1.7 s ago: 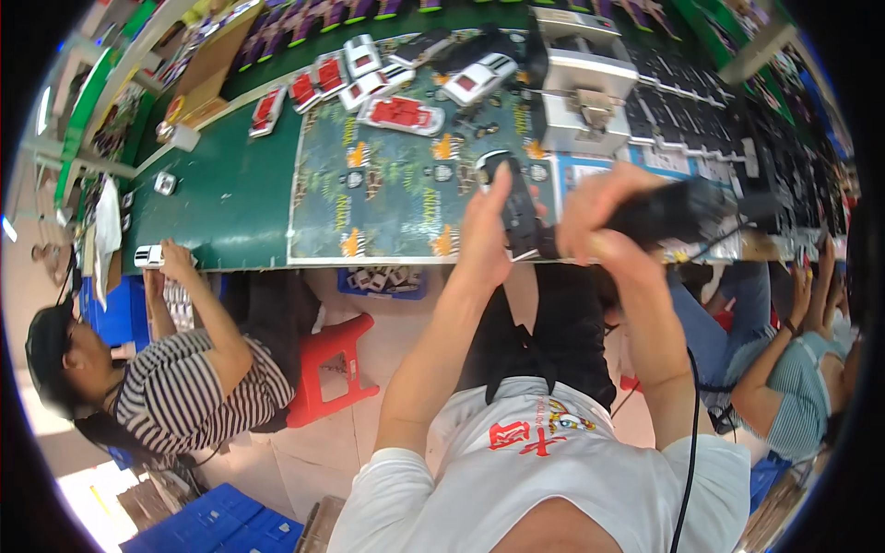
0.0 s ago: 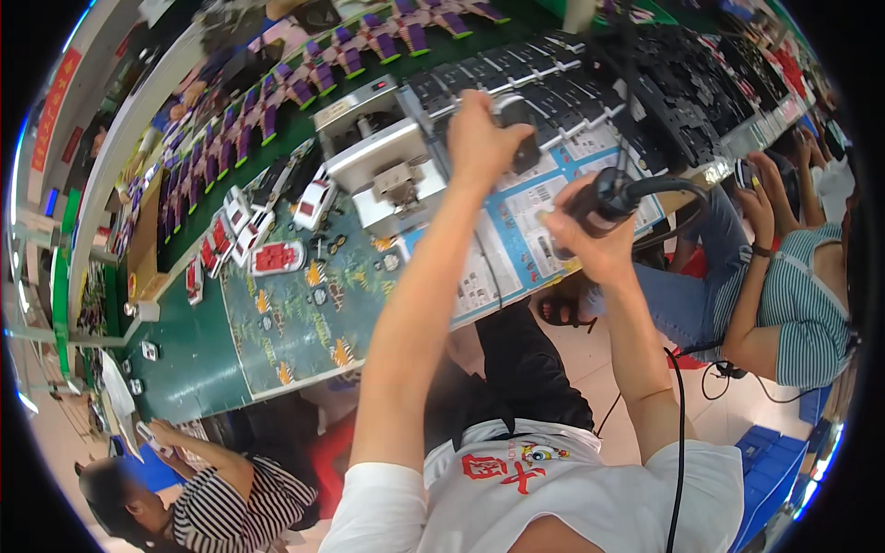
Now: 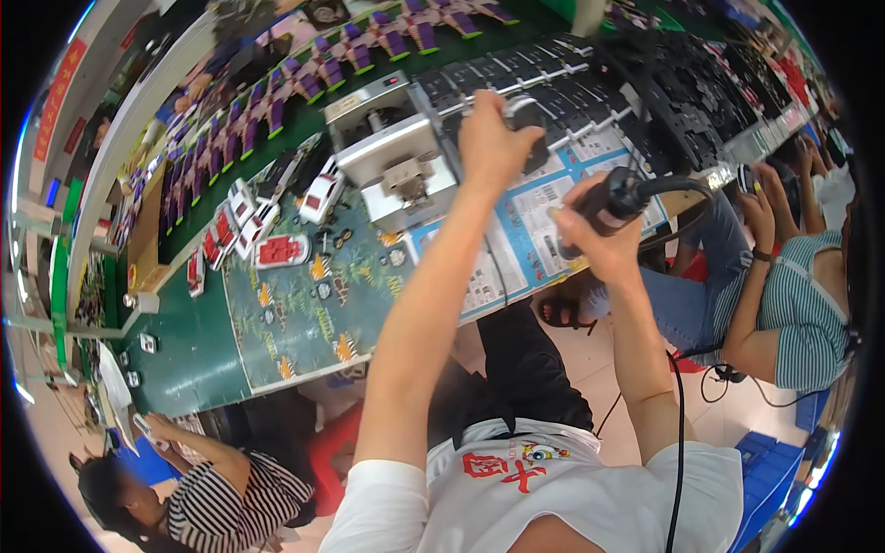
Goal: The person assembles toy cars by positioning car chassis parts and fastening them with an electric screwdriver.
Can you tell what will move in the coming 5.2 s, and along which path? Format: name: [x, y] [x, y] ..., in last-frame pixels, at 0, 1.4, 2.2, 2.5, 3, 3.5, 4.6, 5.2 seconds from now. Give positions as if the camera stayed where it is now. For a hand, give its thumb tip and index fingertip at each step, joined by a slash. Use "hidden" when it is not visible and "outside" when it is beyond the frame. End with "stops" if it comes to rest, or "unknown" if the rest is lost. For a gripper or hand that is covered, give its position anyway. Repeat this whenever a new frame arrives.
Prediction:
black electric screwdriver: [606, 205] [404, 239] [403, 270] [400, 274] [438, 133] [391, 164] [396, 300] [445, 301]
white toy car with black chassis: [527, 131] [340, 352] [349, 361] [341, 365] [329, 335] [328, 330] [322, 339] [294, 326]
left hand: [539, 135]/[498, 112] [421, 288]/[418, 272] [437, 283]/[428, 265] [424, 279]/[424, 269] [408, 304]/[390, 266] [401, 303]/[385, 265] [408, 278]/[394, 258] [377, 266]/[380, 257]
right hand: [556, 216]/[571, 205] [347, 245]/[368, 241] [379, 260]/[397, 254] [391, 256]/[395, 252] [379, 110]/[397, 121] [342, 162]/[361, 169] [384, 292]/[398, 284] [485, 307]/[455, 274]

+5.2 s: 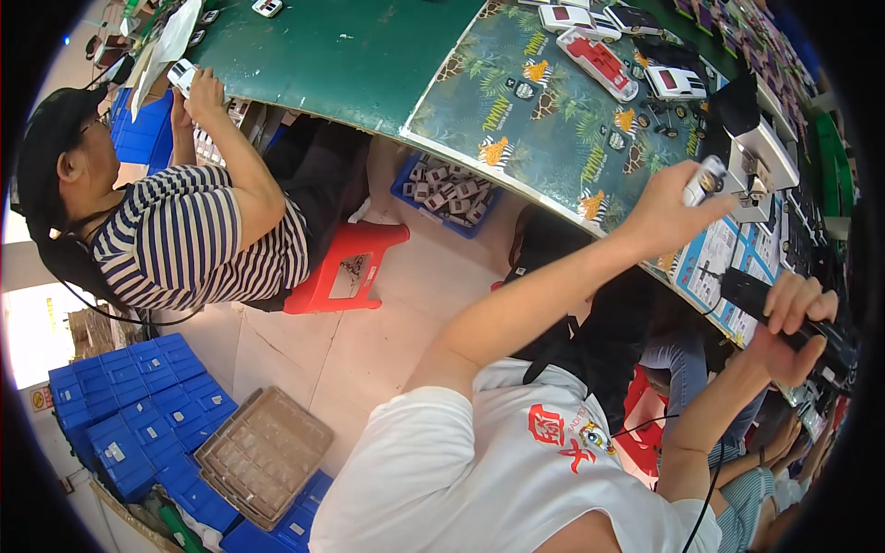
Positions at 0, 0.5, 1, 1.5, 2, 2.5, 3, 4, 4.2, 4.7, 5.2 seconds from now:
black electric screwdriver: [781, 310] [787, 295] [792, 341] [789, 359] [775, 325] [777, 319] [781, 315] [782, 343] [797, 366] [795, 425] [787, 365]
white toy car with black chassis: [705, 181] [513, 83] [692, 52] [692, 52] [438, 53] [476, 90] [538, 122] outside stops
white toy car with black chassis: hidden hidden hidden hidden hidden hidden hidden hidden [816, 315] [789, 309] [733, 267]
left hand: [724, 209]/[707, 195] [522, 150]/[535, 75] [712, 249]/[724, 231] [729, 164]/[732, 157] [412, 67]/[430, 51] [442, 97]/[461, 84] [495, 136]/[517, 108] [431, 37]/[416, 11] [718, 219]/[727, 197] [777, 309]/[771, 271] [731, 240]/[728, 225]
right hand: [816, 351]/[809, 313] [800, 279]/[797, 277] [792, 320]/[789, 319] [788, 344]/[789, 338] [782, 311]/[780, 308] [787, 302]/[786, 293] [790, 295]/[788, 291] [786, 317]/[786, 316] [790, 346]/[789, 343] [784, 415]/[788, 401] [804, 371]/[802, 360]

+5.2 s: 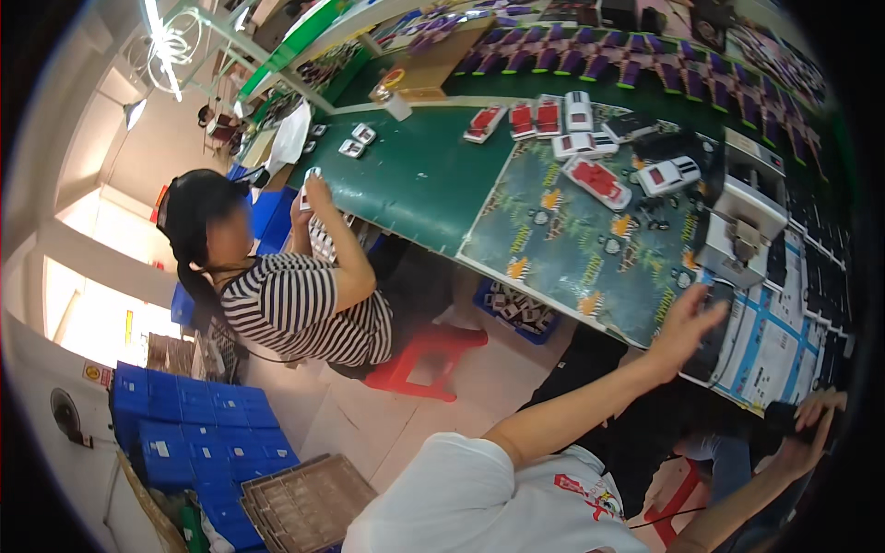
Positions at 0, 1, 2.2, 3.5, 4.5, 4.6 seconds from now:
black electric screwdriver: [805, 420] [803, 243] [757, 275] [788, 222] [722, 315] [713, 316]
white toy car with black chassis: [708, 332] [675, 306] [674, 315] [653, 294] [641, 290] [631, 289]
left hand: [726, 308]/[727, 295] [676, 304]/[682, 294] [681, 312]/[687, 298] [651, 307]/[655, 265] [674, 297]/[680, 277] [673, 295]/[677, 275]
right hand: [824, 420]/[824, 409] [787, 202]/[790, 213] [705, 248]/[719, 258] [763, 189]/[765, 207] [719, 305]/[721, 306] [722, 303]/[721, 303]

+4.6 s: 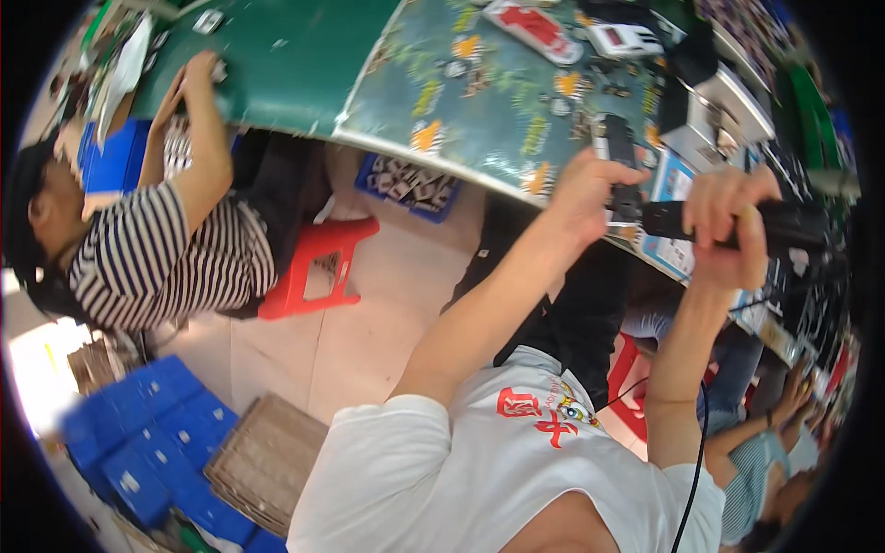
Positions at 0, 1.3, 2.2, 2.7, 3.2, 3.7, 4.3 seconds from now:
black electric screwdriver: [736, 224] [766, 252] [798, 398] [828, 367] [811, 177] [818, 208] [786, 211]
white toy car with black chassis: [618, 169] [226, 73] hidden hidden hidden hidden hidden
white toy car with black chassis: hidden hidden [764, 265] [673, 237] [623, 194] [632, 202] [637, 211]
left hand: [638, 175]/[637, 151] [427, 90]/[394, 45] [766, 275]/[760, 240] [688, 210]/[689, 210] [635, 173]/[635, 170] [648, 184]/[646, 176] [658, 206]/[656, 185]
right hand: [752, 214]/[742, 209] [800, 254]/[790, 236] [782, 389]/[787, 372] [829, 351]/[829, 334] [790, 123]/[792, 137] [808, 158]/[801, 164] [742, 158]/[748, 167]

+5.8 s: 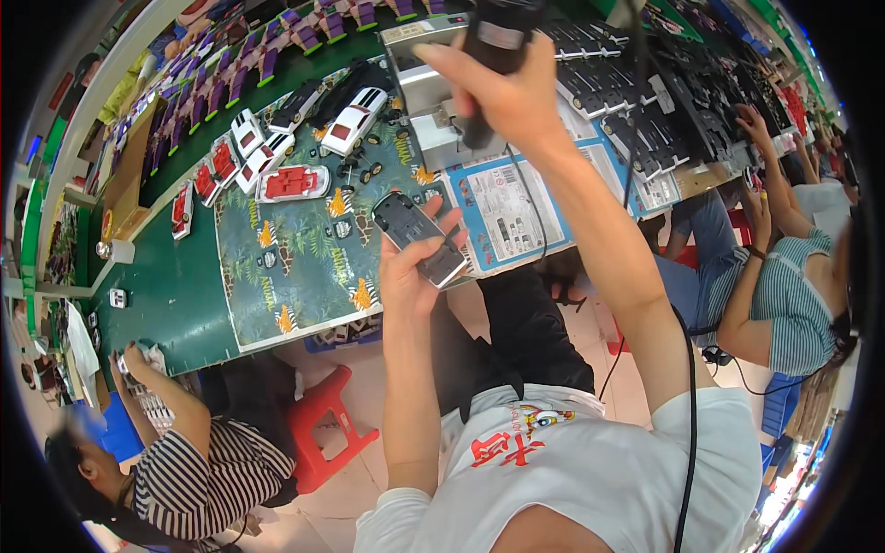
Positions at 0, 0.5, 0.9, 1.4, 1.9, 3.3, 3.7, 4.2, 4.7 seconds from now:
black electric screwdriver: [495, 53] [532, 193] [520, 196] [520, 200] [563, 189] [754, 246] [591, 71] [500, 44] [480, 57]
white toy car with black chassis: [420, 239] [410, 242] [411, 240] [408, 241] [330, 244] [118, 327] stops
white toy car with black chassis: hidden hidden hidden hidden hidden [629, 160] [450, 239] [440, 238] [442, 239]
left hand: [438, 246]/[401, 195] [431, 240]/[406, 201] [431, 239]/[415, 201] [425, 233]/[415, 199] [396, 253]/[355, 200] [634, 167]/[607, 146] [447, 217]/[442, 207] [433, 214]/[434, 209] [436, 215]/[437, 209]
right hand: [428, 65]/[453, 78] [456, 214]/[471, 209] [433, 253]/[454, 236] [433, 251]/[461, 230] [572, 189]/[550, 163] [743, 275]/[733, 241] [528, 57]/[542, 64] [429, 51]/[447, 60] [404, 78]/[431, 76]

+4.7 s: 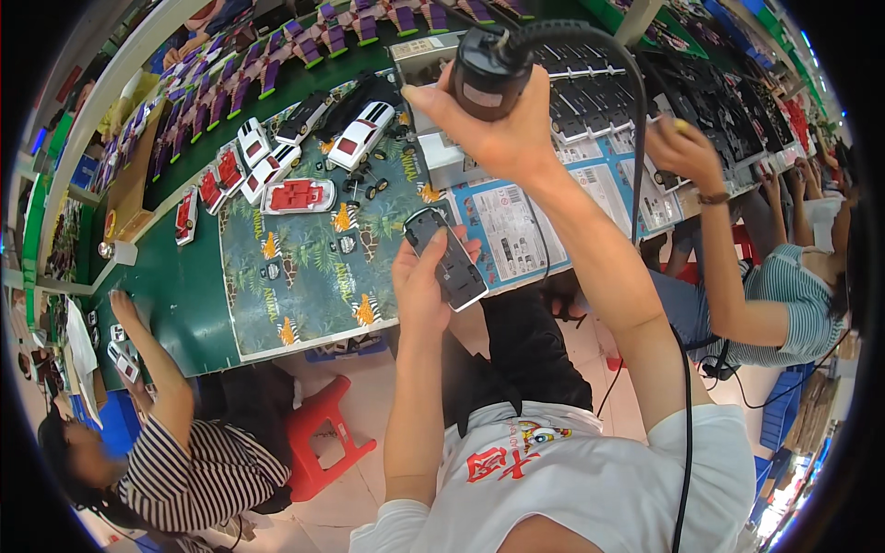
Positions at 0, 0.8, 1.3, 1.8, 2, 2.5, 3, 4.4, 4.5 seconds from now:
black electric screwdriver: [487, 80] [551, 111] [527, 154] [523, 172] [528, 176] [533, 80] [522, 123] [480, 260] [485, 260]
white toy car with black chassis: [445, 259] [450, 257] [453, 264] [455, 269] [456, 268] [428, 269] [402, 267] [400, 253] [403, 248]
left hand: [439, 234]/[440, 228] [449, 235]/[450, 228] [467, 246]/[459, 232] [470, 251]/[463, 235] [471, 252]/[461, 236] [442, 271]/[409, 224] [412, 269]/[384, 220] [404, 236]/[408, 223] [405, 222]/[417, 222]
right hand: [411, 100]/[438, 98] [491, 89]/[498, 99] [435, 174]/[459, 175] [425, 210]/[455, 196] [429, 208]/[459, 196] [470, 68]/[485, 82] [464, 107]/[482, 125] [495, 262]/[485, 235] [511, 262]/[494, 230]

